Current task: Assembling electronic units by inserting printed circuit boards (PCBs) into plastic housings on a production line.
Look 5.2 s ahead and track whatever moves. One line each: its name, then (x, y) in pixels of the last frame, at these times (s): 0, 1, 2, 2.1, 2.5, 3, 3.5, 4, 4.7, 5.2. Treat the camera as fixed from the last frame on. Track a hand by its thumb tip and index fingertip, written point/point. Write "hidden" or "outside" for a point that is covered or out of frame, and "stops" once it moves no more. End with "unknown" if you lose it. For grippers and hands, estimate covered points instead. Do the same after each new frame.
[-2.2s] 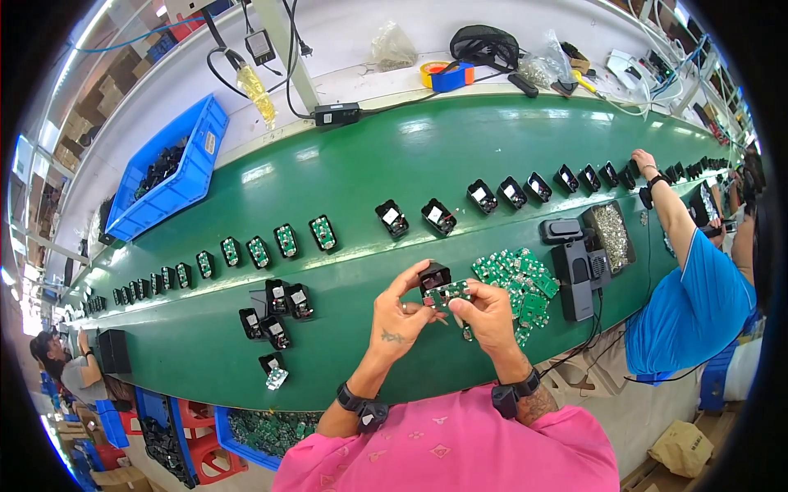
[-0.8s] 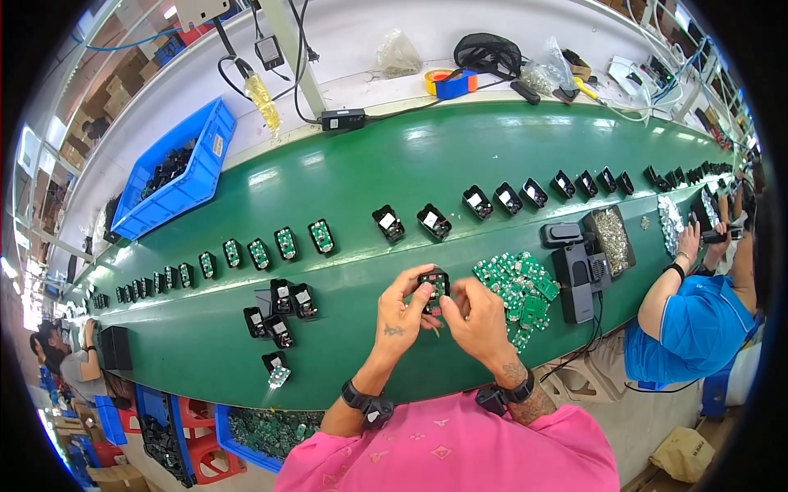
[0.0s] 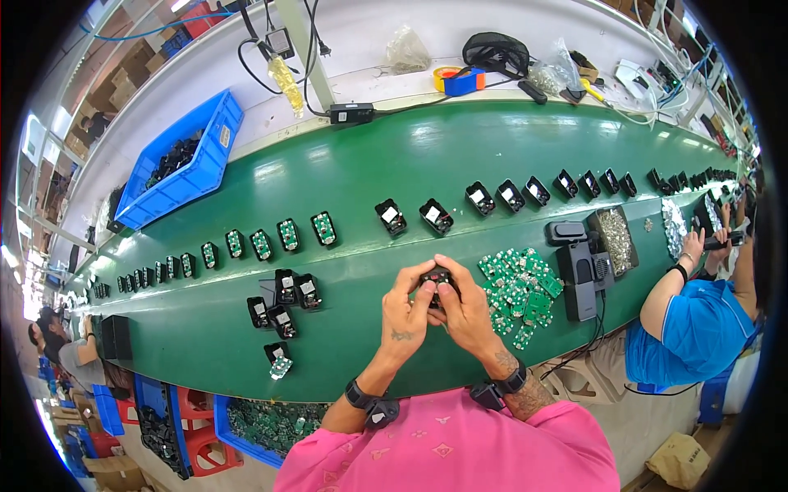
black plastic housing: (437, 283) (362, 212) (367, 217) stops
green circuit board: (436, 293) (362, 211) (367, 215) stops
black plastic housing: (390, 218) (390, 218) (441, 270) (441, 270) (449, 268) (457, 269) (454, 260) (458, 257) (462, 263) (456, 260)
left hand: (429, 283)/(430, 264) (403, 234)/(385, 192) (447, 291)/(454, 281) (447, 292)/(455, 281) (452, 292)/(446, 251) (457, 288)/(450, 254) (454, 281)/(440, 244) (452, 280)/(444, 238) (456, 289)/(461, 251) (461, 285)/(450, 244)
right hand: (443, 285)/(440, 257) (491, 277)/(501, 254) (465, 271)/(465, 271) (464, 272)/(465, 272) (463, 279)/(469, 269) (458, 286)/(458, 279) (473, 282)/(476, 278) (469, 286)/(471, 282) (471, 288)/(475, 290) (482, 275)/(481, 271)

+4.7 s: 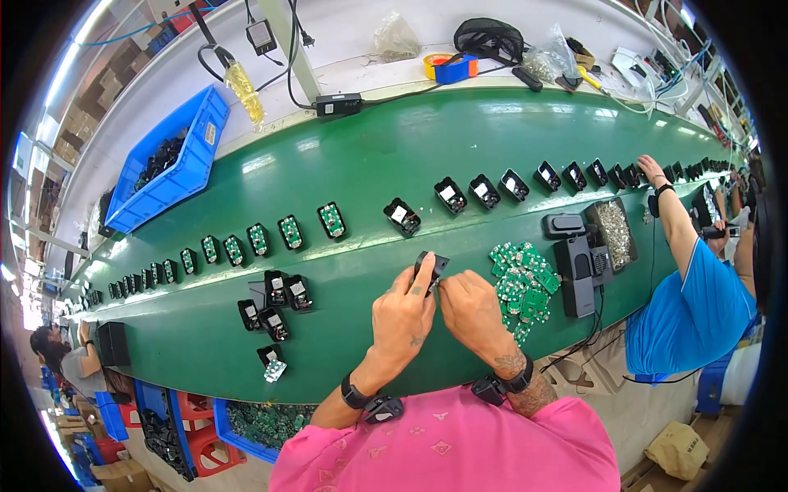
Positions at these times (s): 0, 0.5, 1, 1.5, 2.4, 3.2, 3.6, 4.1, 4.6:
black plastic housing: (431, 267) (424, 264) (435, 264) (447, 263) (446, 267) (445, 269) (447, 274) (440, 269) (387, 263)
green circuit board: (435, 282) (431, 277) (442, 283) (439, 283) (445, 280) (446, 273) (449, 276) (441, 276) (387, 263)
left hand: (427, 293)/(429, 254) (431, 290)/(419, 246) (439, 294)/(427, 247) (436, 284)/(439, 248) (429, 282)/(439, 248) (442, 273)/(438, 252) (440, 269)/(440, 254) (427, 267)/(424, 250) (375, 257)/(375, 246)
right hand: (444, 292)/(447, 294) (454, 278)/(454, 273) (450, 286)/(449, 284) (445, 288)/(453, 298) (450, 285)/(453, 294) (457, 270)/(456, 252) (460, 272)/(458, 248) (440, 265)/(431, 245) (398, 255)/(399, 236)

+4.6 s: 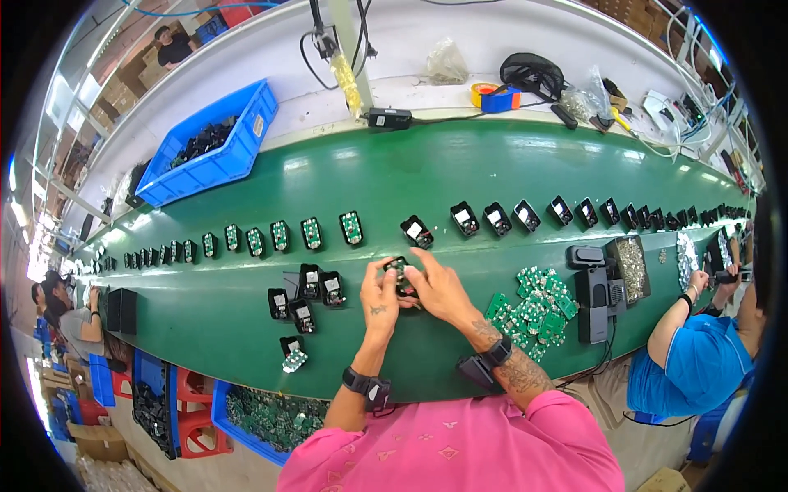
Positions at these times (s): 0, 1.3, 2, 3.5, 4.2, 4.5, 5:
black plastic housing: (400, 276) (410, 221) stops
green circuit board: (400, 276) (410, 220) stops
black plastic housing: (417, 232) (459, 297) (468, 300) (467, 281) (477, 285) stops
green circuit board: hidden (497, 291) (487, 293) (477, 285) (482, 295) stops
left hand: (391, 268)/(392, 257) (469, 309)/(451, 272) (483, 309)/(464, 281) (469, 291)/(461, 265) (477, 296)/(475, 272) stops
right hand: (413, 269)/(416, 252) (493, 302)/(503, 285) (500, 294)/(500, 288) (488, 290)/(490, 283) (487, 294)/(481, 291) (488, 298)/(486, 300) (492, 304)/(495, 303)

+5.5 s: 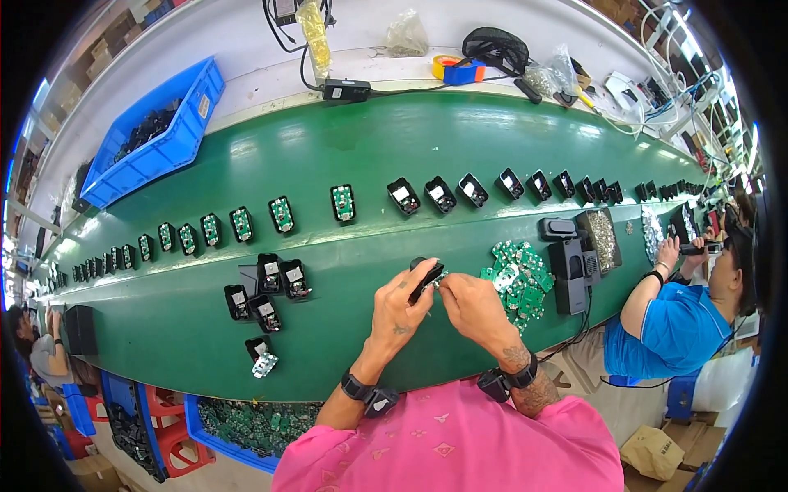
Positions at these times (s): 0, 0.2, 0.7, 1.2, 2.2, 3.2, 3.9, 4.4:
black plastic housing: (425, 277) (428, 275) (420, 260) (438, 263) (448, 262) (435, 260) (383, 195) (396, 188)
green circuit board: (437, 278) (440, 275) (434, 266) (441, 280) (454, 279) (437, 266) (384, 192) (397, 186)
left hand: (429, 287)/(433, 259) (431, 287)/(435, 261) (428, 276)/(415, 245) (443, 295)/(431, 244) (433, 280)/(435, 243) (424, 260)/(422, 245) (363, 194)/(354, 170) (421, 213)/(403, 174)
right hand: (443, 289)/(449, 288) (446, 287)/(452, 286) (451, 273)/(459, 263) (451, 278)/(449, 279) (458, 278)/(458, 281) (434, 259)/(426, 240) (487, 279)/(486, 267) (519, 258)/(531, 241)

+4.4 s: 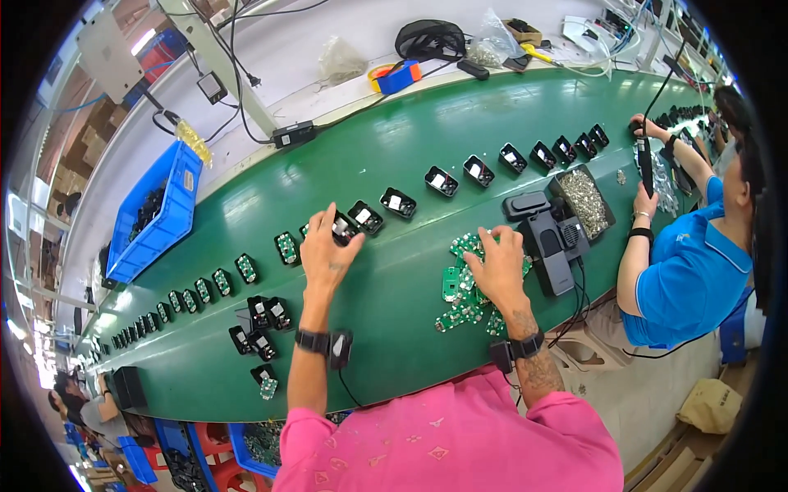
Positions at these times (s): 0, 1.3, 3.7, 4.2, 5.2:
black plastic housing: (342, 228) (379, 284) (394, 282) (395, 277) (403, 277)
left hand: (357, 240)/(332, 210) (398, 299)/(403, 275) (402, 302)/(403, 266) (404, 296)/(389, 265) (402, 294)/(397, 258)
right hand: (472, 257)/(481, 236) (414, 283)/(415, 291) (420, 299)/(426, 296) (422, 282)/(425, 280) (416, 287)/(429, 295)

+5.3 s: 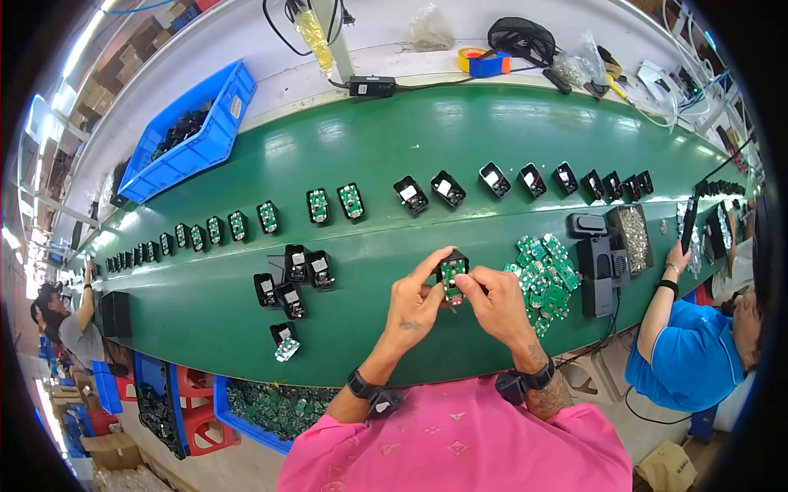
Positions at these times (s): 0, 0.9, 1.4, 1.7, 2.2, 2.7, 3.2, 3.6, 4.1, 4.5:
black plastic housing: (453, 269) (389, 267) (383, 194) stops
green circuit board: (453, 278) (390, 266) (383, 191) stops
black plastic housing: (410, 196) (410, 196) (438, 265) (444, 274) (453, 276) (472, 304) (483, 279) (487, 286) (480, 274) (479, 279)
green circuit board: hidden hidden hidden hidden (554, 245) (485, 287) (490, 294) (482, 297) (481, 287) (478, 294)
left hand: (440, 287)/(445, 248) (387, 259)/(387, 241) (376, 190)/(372, 175) (404, 240)/(383, 199) (462, 288)/(460, 260) (485, 314)/(471, 303) (489, 307)/(481, 264) (485, 306)/(484, 270) (477, 296)/(471, 255) (482, 298)/(477, 262)
right hand: (460, 279)/(470, 291) (421, 249)/(410, 220) (451, 274)/(434, 237) (533, 262)/(541, 227) (554, 259)/(561, 238) (490, 303)/(491, 278) (495, 310)/(493, 286) (487, 297)/(484, 280) (493, 291)/(492, 278) (488, 293)/(482, 285)

